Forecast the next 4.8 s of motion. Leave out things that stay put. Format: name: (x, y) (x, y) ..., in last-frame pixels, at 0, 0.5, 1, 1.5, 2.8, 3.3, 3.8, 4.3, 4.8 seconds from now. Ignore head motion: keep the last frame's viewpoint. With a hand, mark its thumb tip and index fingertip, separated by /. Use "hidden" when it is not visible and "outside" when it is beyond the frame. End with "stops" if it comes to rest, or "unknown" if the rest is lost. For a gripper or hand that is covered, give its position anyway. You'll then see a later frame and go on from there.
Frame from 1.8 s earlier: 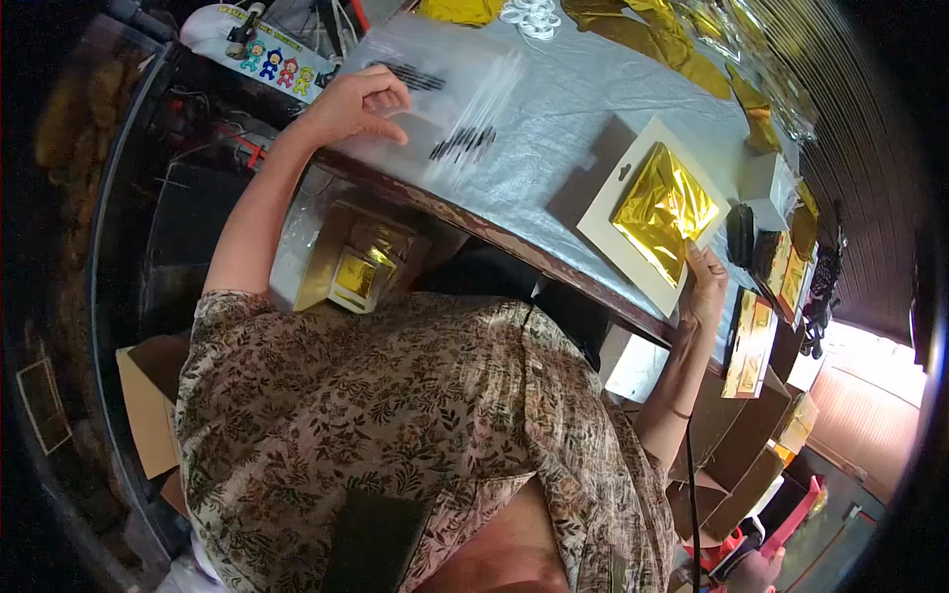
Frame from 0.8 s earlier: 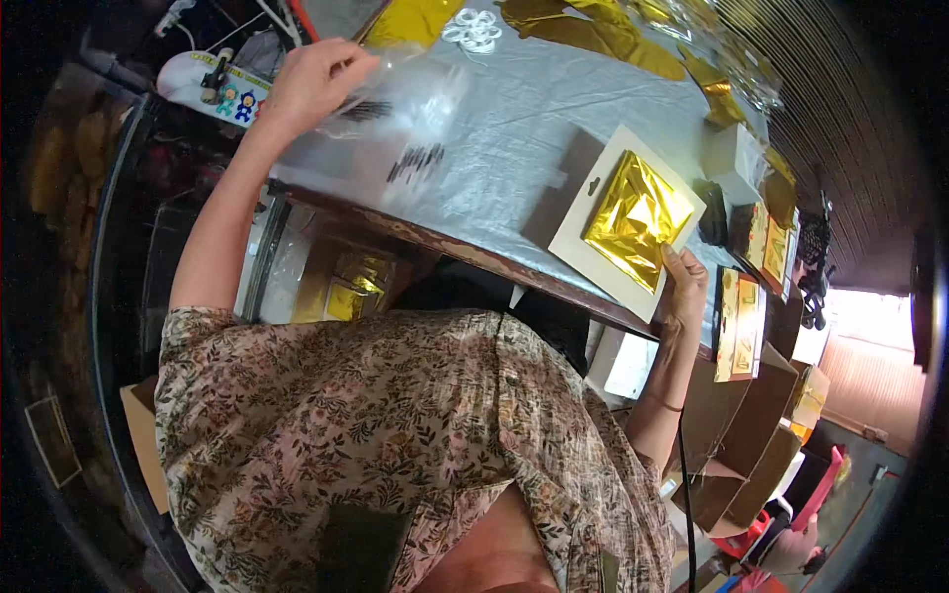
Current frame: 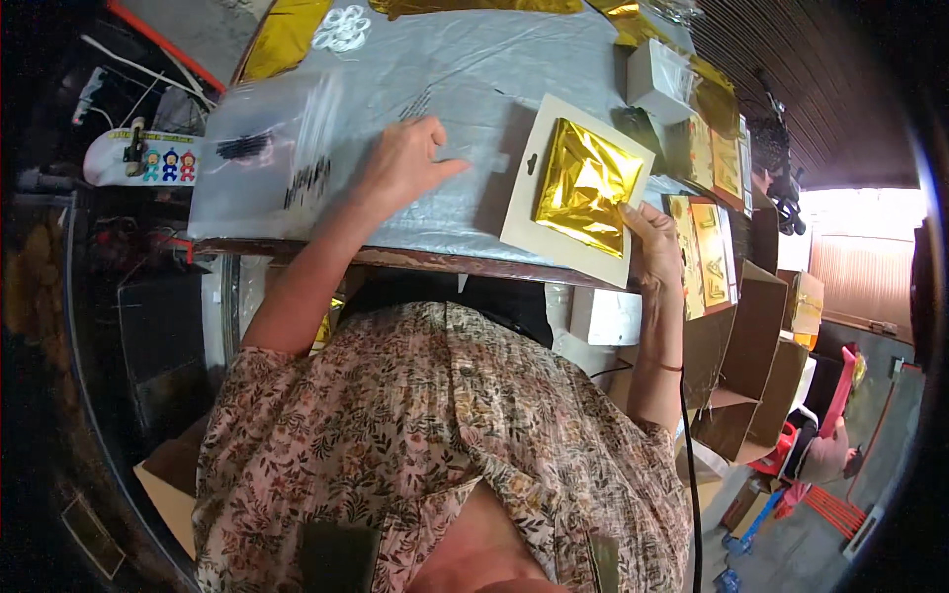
cardboard backing card with folded gold foil: (583, 188) (568, 191) (563, 192) (558, 192) (545, 202) (542, 182) (533, 176) (526, 169) (510, 159)
left hand: (461, 162)/(437, 146) (448, 152)/(433, 152) (447, 150)/(439, 141) (441, 151)/(445, 141) (453, 164)/(441, 162) (464, 178)/(436, 185) (462, 185)/(442, 191) (466, 183)/(447, 186) (458, 179)/(443, 177)
right hand: (623, 207)/(612, 203) (612, 205)/(603, 205) (607, 206)/(597, 206) (605, 206)/(595, 207) (592, 208)/(585, 216) (589, 191)/(585, 203) (580, 182)/(574, 193) (567, 176)/(563, 187) (552, 166)/(549, 180)

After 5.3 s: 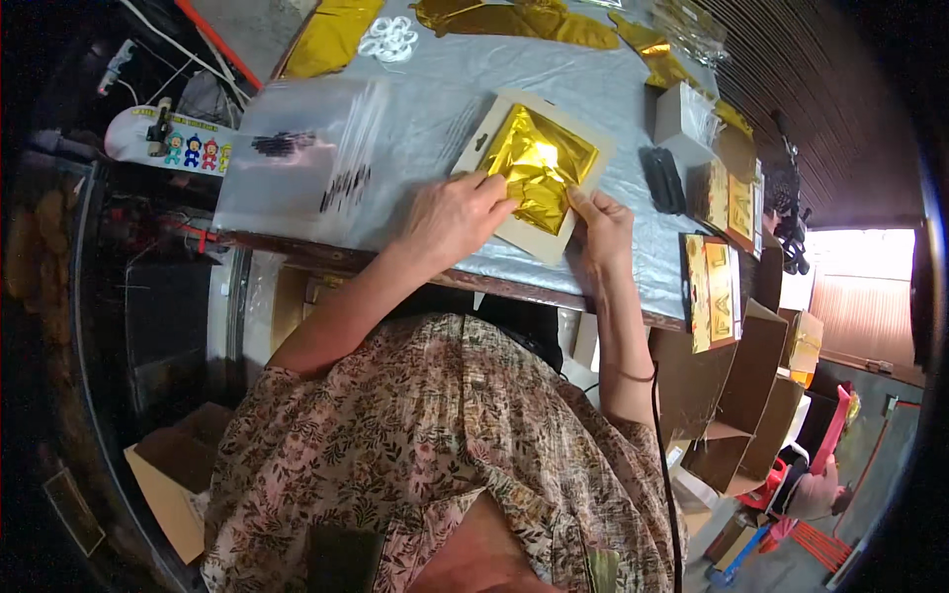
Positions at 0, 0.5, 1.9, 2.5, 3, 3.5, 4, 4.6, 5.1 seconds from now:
cardboard backing card with folded gold foil: (534, 169) (554, 170) (501, 171) (532, 182) (555, 210) (555, 223) (562, 218) (560, 225) (554, 223)
clear plastic bag with printed warning: (479, 153) (507, 145) (498, 170) (531, 183) (548, 212) (552, 223) (559, 218) (557, 225) (553, 223)
left hand: (509, 204)/(490, 199) (450, 129)/(503, 121) (513, 172)/(540, 167) (469, 158)/(485, 150) (486, 160)/(485, 98) (484, 236)/(502, 161) (492, 207)/(497, 147) (496, 224)/(508, 155) (503, 221)/(525, 198)
right hand: (572, 194)/(566, 202) (604, 196)/(594, 194) (554, 191)/(558, 193) (596, 197)/(597, 198) (613, 227)/(606, 219) (610, 233)/(612, 235) (614, 234)/(618, 237) (619, 242)/(613, 234) (613, 234)/(606, 226)

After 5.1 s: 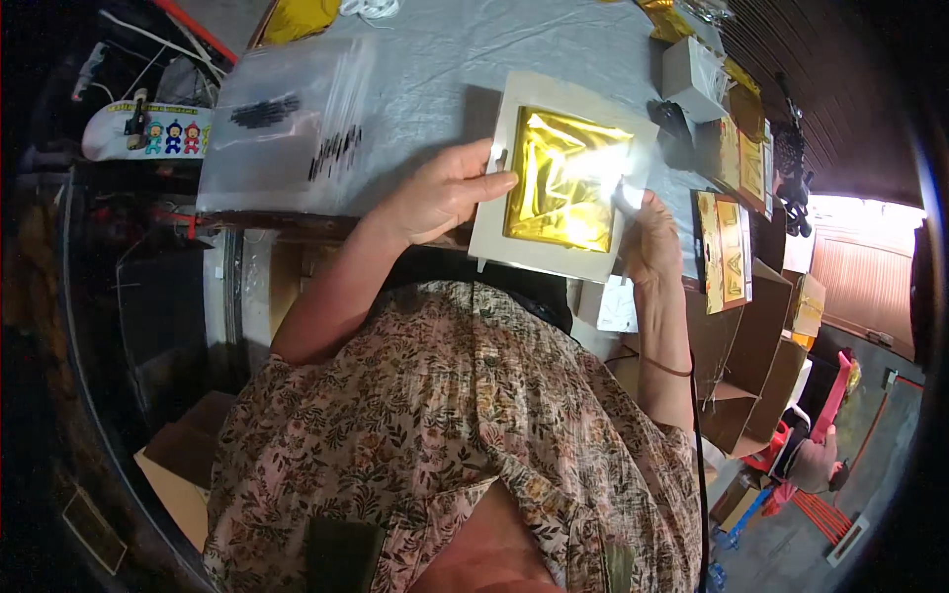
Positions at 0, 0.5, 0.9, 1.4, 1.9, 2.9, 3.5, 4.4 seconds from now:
cardboard backing card with folded gold foil: (565, 178) (537, 188) (532, 162) (526, 156) (501, 150) (494, 123) (502, 121) (514, 137)
clear plastic bag with printed warning: (564, 178) (537, 188) (533, 160) (526, 153) (502, 147) (494, 123) (502, 121) (516, 140)
thin clear plastic straw: hidden hidden hidden hidden hidden (686, 174) (611, 157) (573, 155)
left hand: (512, 176)/(534, 151) (566, 110)/(561, 81) (529, 78)/(531, 80) (498, 64)/(512, 80) (489, 61)/(491, 75) (517, 118)/(524, 79) (527, 124)/(544, 88) (554, 134)/(561, 135)
right hand: (626, 189)/(617, 181) (606, 166)/(616, 168) (653, 130)/(632, 125) (606, 124)/(601, 127) (583, 144)/(578, 145) (684, 190)/(686, 179) (624, 184)/(629, 179) (602, 165)/(597, 164)

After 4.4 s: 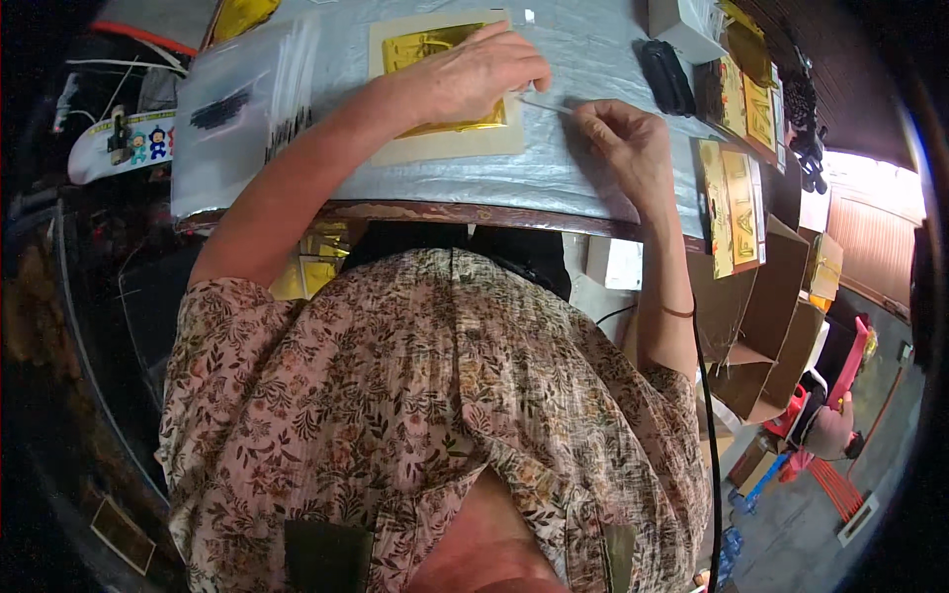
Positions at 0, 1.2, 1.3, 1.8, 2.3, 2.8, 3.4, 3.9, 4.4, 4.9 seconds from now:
thin clear plastic straw: (549, 107) (543, 141) (544, 142) (545, 141) (546, 148) (551, 150) stops
left hand: (523, 86)/(532, 85) (508, 107)/(533, 75) (506, 108)/(533, 78) (508, 113)/(531, 78) (512, 114)/(531, 79) stops
right hand: (585, 116)/(579, 114) (575, 149)/(574, 148) (571, 153)/(572, 151) (569, 158)/(576, 155) (571, 156)/(569, 151) (576, 161)/(576, 154) (579, 168)/(581, 167) stops

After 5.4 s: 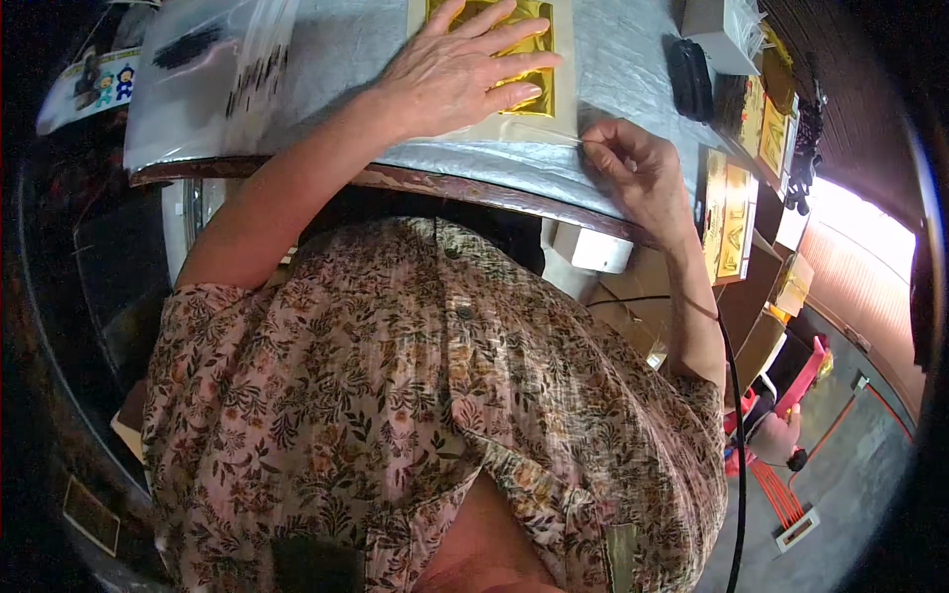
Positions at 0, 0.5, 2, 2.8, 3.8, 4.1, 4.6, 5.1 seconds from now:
right hand: (589, 147)/(592, 151) (581, 146)/(580, 145) (583, 152)/(581, 148) (576, 156)/(576, 150) (588, 167)/(589, 164) (584, 163)/(587, 156) (598, 173)/(596, 166) (587, 176)/(588, 162)

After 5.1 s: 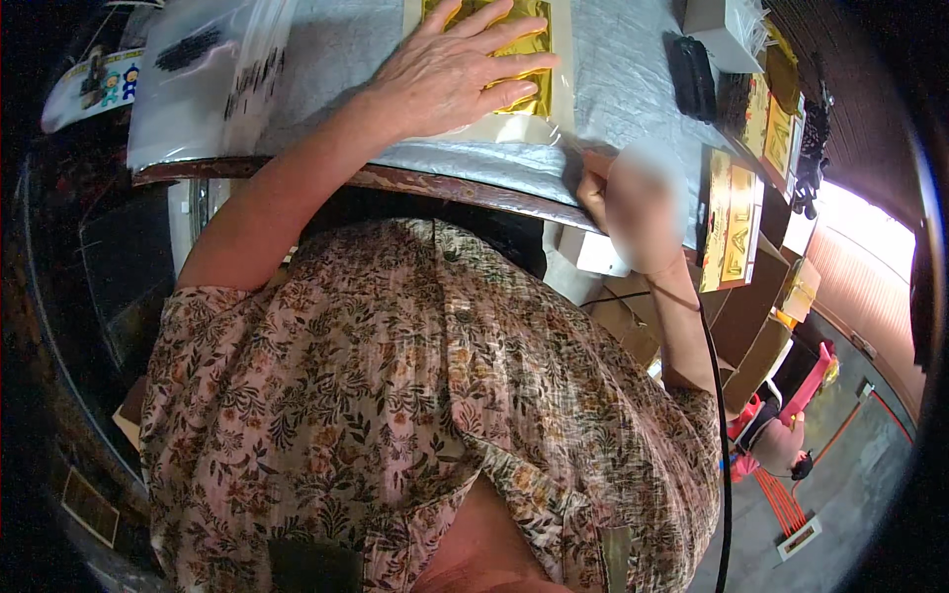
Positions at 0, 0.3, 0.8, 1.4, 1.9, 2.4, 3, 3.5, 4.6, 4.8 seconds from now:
thin clear plastic straw: (562, 139) (557, 135) (562, 138) (552, 131) (548, 126) (546, 125) hidden hidden hidden hidden
left hand: (530, 89)/(558, 51) (526, 91)/(551, 54) (528, 92)/(551, 54) (527, 90)/(552, 55) (529, 92)/(555, 55) (537, 105)/(550, 58) (526, 99)/(561, 61) (522, 105)/(542, 35) (554, 25)/(525, 1) outside
right hand: (587, 176)/(588, 162) (581, 173)/(579, 153) (594, 172)/(589, 158) (587, 168)/(579, 146) (578, 160)/(573, 143) (572, 160)/(575, 144) (563, 166)/(564, 149) (562, 159)/(567, 151) (626, 131)/(652, 97) (563, 113)/(575, 84)

